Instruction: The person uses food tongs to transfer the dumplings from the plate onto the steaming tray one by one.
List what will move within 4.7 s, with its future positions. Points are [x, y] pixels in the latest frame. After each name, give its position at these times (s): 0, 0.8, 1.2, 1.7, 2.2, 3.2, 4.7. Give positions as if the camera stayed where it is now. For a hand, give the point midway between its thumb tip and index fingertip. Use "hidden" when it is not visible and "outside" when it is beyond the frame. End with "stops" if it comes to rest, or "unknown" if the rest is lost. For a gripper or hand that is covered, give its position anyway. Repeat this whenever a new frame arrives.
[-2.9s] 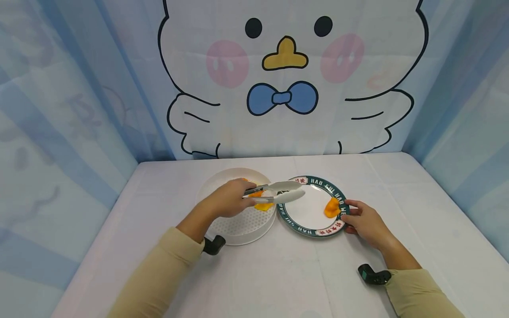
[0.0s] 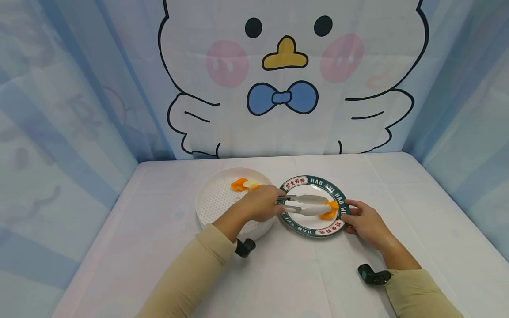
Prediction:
white and metal food tongs: [302, 205] [242, 187] [224, 185] [205, 190] [201, 194] [203, 198] [235, 196]
orange dumpling: [332, 210] [276, 184] [257, 180] [239, 185] [234, 191] [232, 197] [231, 197]
left hand: [287, 203] [228, 189] [208, 190] [193, 195] [189, 200] [190, 202] [219, 208]

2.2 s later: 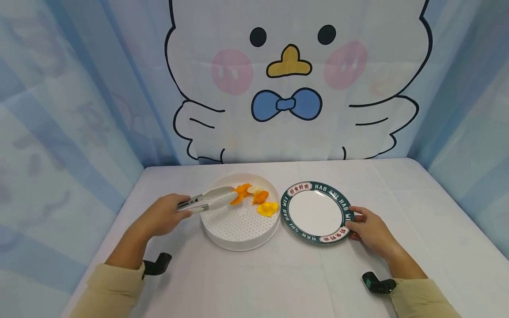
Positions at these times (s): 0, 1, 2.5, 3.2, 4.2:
white and metal food tongs: [206, 200] [207, 203] [239, 201] [270, 220] [283, 239]
left hand: [194, 205] [195, 207] [223, 213] [257, 234] [273, 255]

